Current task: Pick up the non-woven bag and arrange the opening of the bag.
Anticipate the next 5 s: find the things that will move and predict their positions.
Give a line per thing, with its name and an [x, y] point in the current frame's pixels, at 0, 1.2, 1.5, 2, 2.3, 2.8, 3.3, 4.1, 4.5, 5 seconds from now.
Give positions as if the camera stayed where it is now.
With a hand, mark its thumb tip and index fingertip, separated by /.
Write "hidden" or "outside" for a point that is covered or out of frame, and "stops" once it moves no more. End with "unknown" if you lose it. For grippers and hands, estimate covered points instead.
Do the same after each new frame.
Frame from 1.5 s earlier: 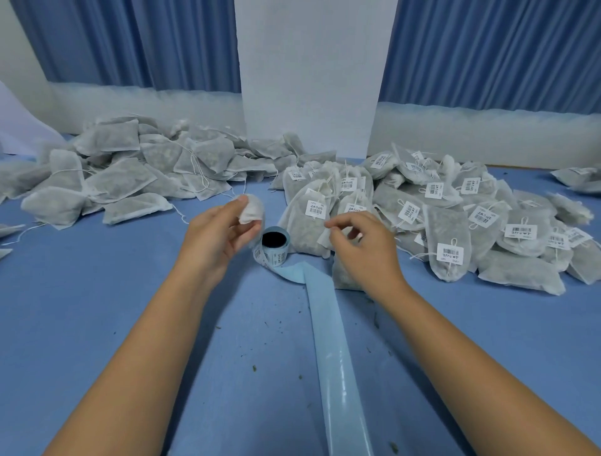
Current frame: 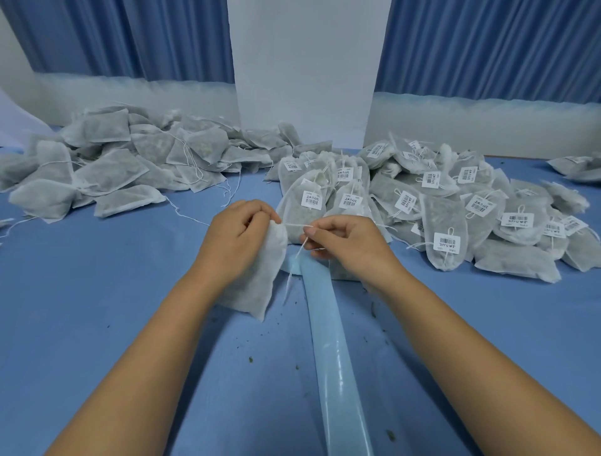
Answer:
white non-woven drawstring bag: [257, 275] [253, 304] [257, 296] [262, 297] [261, 297] [256, 303] [258, 304] [262, 301] [257, 307] [261, 310]
left hand: [266, 212]/[283, 223] [301, 243]/[305, 261] [292, 233]/[304, 245] [294, 231]/[302, 240] [295, 234]/[304, 238] [294, 239]/[294, 251] [296, 238]/[296, 247] [292, 233]/[299, 243] [316, 254]/[306, 248] [306, 240]/[295, 258]
right hand: [307, 231]/[304, 234] [302, 233]/[295, 230] [307, 229]/[308, 226] [304, 243]/[301, 245] [307, 242]/[306, 241] [302, 245]/[292, 243] [298, 243]/[297, 249] [295, 243]/[295, 237] [303, 234]/[302, 234] [323, 215]/[323, 217]

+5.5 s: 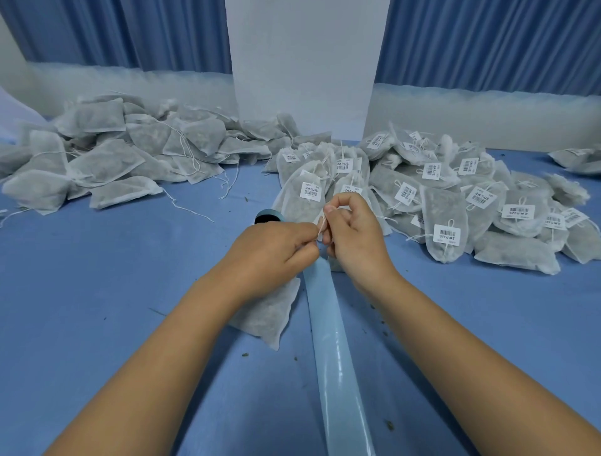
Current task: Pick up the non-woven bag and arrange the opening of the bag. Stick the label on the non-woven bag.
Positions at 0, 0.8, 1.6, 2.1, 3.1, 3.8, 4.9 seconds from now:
white non-woven drawstring bag: [267, 308] [261, 283] [277, 238] [259, 239] [249, 248] [247, 250] [250, 255]
label roll with blue backing strip: [269, 219] [269, 219] [269, 219] [269, 219] [284, 229] [288, 234] [293, 246]
white barcode label: hidden hidden hidden hidden [297, 260] [293, 243] [289, 238]
left hand: [309, 245]/[294, 254] [280, 224]/[276, 239] [288, 193]/[282, 204] [262, 209]/[262, 220] [260, 224]/[272, 230] [266, 223]/[284, 228] [272, 228]/[291, 236]
right hand: [327, 205]/[326, 210] [336, 194]/[333, 195] [289, 228]/[288, 230] [306, 227]/[308, 220] [290, 276]/[309, 279] [294, 258]/[291, 223] [293, 244]/[287, 244]

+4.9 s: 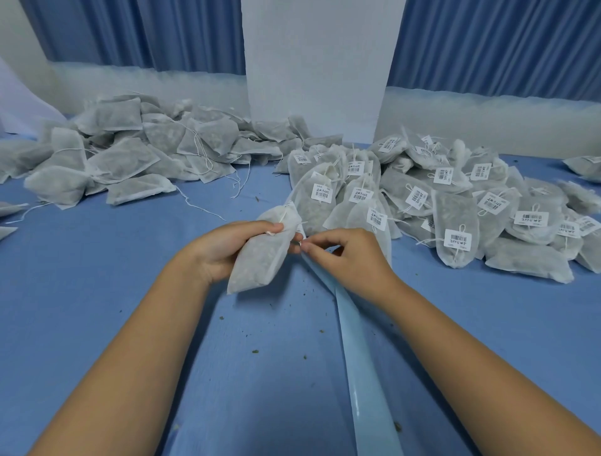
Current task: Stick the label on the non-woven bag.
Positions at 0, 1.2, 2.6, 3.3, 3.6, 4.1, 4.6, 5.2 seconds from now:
white non-woven drawstring bag: [262, 254] [263, 262] [258, 288] [256, 274] [257, 263] [257, 266] [264, 266] [298, 271]
label roll with blue backing strip: [306, 246] [293, 223] [281, 226] [282, 222] [289, 219] [287, 219] [276, 277] [276, 277]
white barcode label: [300, 238] [305, 241] [312, 247] [322, 236] [320, 235] [339, 221] [317, 220] [334, 212]
left hand: [285, 227]/[302, 236] [287, 237]/[300, 240] [289, 268]/[290, 274] [287, 257]/[296, 253] [280, 245]/[293, 237] [278, 248]/[286, 244] [289, 236]/[284, 234] [314, 247]/[312, 247]
right hand: [304, 245]/[299, 244] [317, 247]/[312, 251] [315, 235]/[313, 240] [333, 222]/[331, 228] [317, 233]/[317, 235] [358, 213]/[352, 215] [323, 209]/[318, 209] [336, 212]/[334, 214]

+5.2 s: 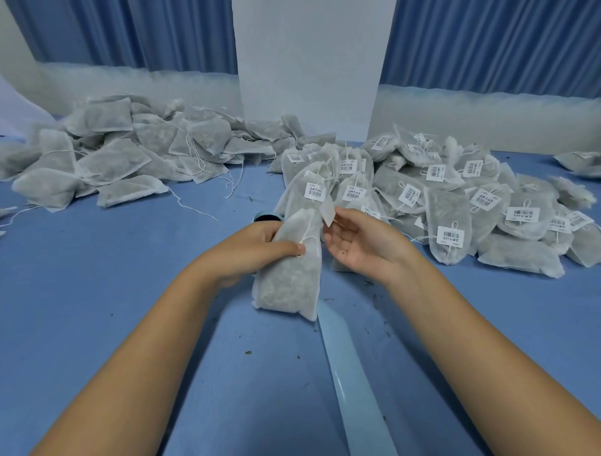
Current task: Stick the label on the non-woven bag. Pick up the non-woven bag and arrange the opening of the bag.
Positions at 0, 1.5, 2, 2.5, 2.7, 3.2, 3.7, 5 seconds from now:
white non-woven drawstring bag: [291, 271] [302, 256] [314, 252] [310, 246] [298, 230] [335, 204] [350, 195] [350, 195]
white barcode label: [327, 211] [299, 223] [310, 219] [305, 215] [289, 203] [344, 191] [354, 186] [353, 183]
left hand: [307, 247]/[305, 246] [296, 218]/[306, 224] [306, 216]/[311, 227] [300, 210]/[306, 228] [281, 199]/[285, 222] [278, 206]/[284, 213] [259, 205]/[268, 207] [177, 214]/[177, 199]
right hand: [329, 211]/[327, 213] [316, 216]/[306, 212] [319, 218]/[304, 222] [317, 215]/[309, 220] [304, 235]/[315, 211] [335, 224]/[329, 204] [353, 213]/[349, 200] [193, 206]/[200, 211]

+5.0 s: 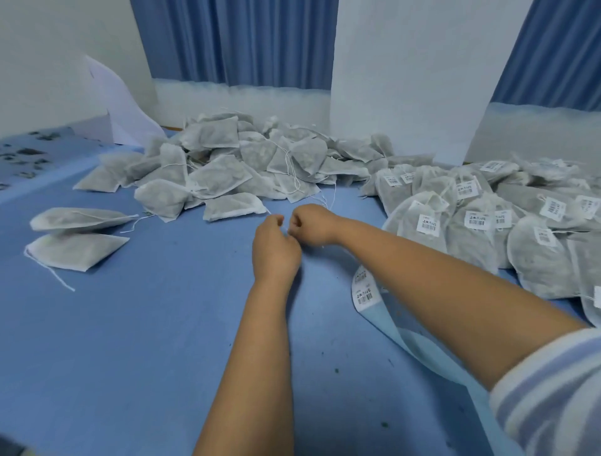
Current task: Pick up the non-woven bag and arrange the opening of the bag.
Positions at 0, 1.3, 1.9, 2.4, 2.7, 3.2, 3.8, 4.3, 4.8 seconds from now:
white non-woven drawstring bag: [233, 207] [339, 306] [348, 309] [353, 325] [353, 325] [370, 329] [368, 329] [366, 335] [371, 330]
left hand: [284, 238]/[283, 222] [406, 264]/[418, 276] [420, 260]/[430, 260] [427, 269]/[448, 283] [421, 271]/[444, 284] [426, 273]/[432, 283] [429, 279]/[423, 289] [427, 281]/[429, 286] [429, 274]/[438, 289]
right hand: [297, 230]/[305, 236] [416, 285]/[409, 284] [436, 276]/[428, 283] [448, 268]/[451, 262] [435, 280]/[434, 284] [431, 285]/[450, 272] [437, 285]/[435, 272] [432, 286]/[427, 295] [440, 285]/[453, 282]

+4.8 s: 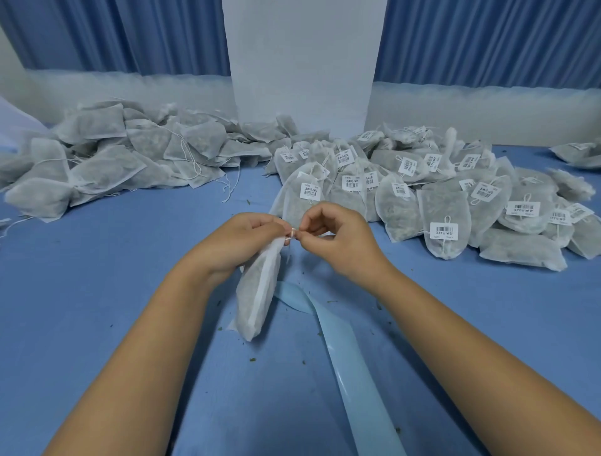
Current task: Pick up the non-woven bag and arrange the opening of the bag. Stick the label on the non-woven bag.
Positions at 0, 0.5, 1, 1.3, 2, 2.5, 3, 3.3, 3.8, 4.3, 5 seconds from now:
white non-woven drawstring bag: [257, 289] [260, 283] [255, 292] [251, 296] [254, 299] [274, 257] [278, 239] [228, 226] [248, 244] [252, 253] [253, 282]
label roll with blue backing strip: [284, 259] [284, 259] [284, 259] [284, 259] [284, 259] [284, 259] [284, 259] [268, 237] [286, 221] [293, 243] [270, 229]
left hand: [290, 229]/[296, 240] [288, 223]/[296, 231] [311, 238]/[300, 240] [301, 236]/[302, 246] [306, 234]/[302, 251] [266, 203]/[270, 208] [283, 208]/[282, 218] [228, 203]/[223, 212] [261, 225]/[270, 234] [267, 237]/[276, 247] [278, 262]/[278, 268]
right hand: [299, 237]/[303, 231] [291, 232]/[292, 228] [303, 224]/[299, 225] [323, 211]/[320, 211] [333, 202]/[325, 208] [290, 225]/[290, 226] [282, 228]/[281, 225] [271, 274]/[287, 255] [301, 239]/[295, 223] [294, 238]/[290, 224] [300, 254]/[294, 253]

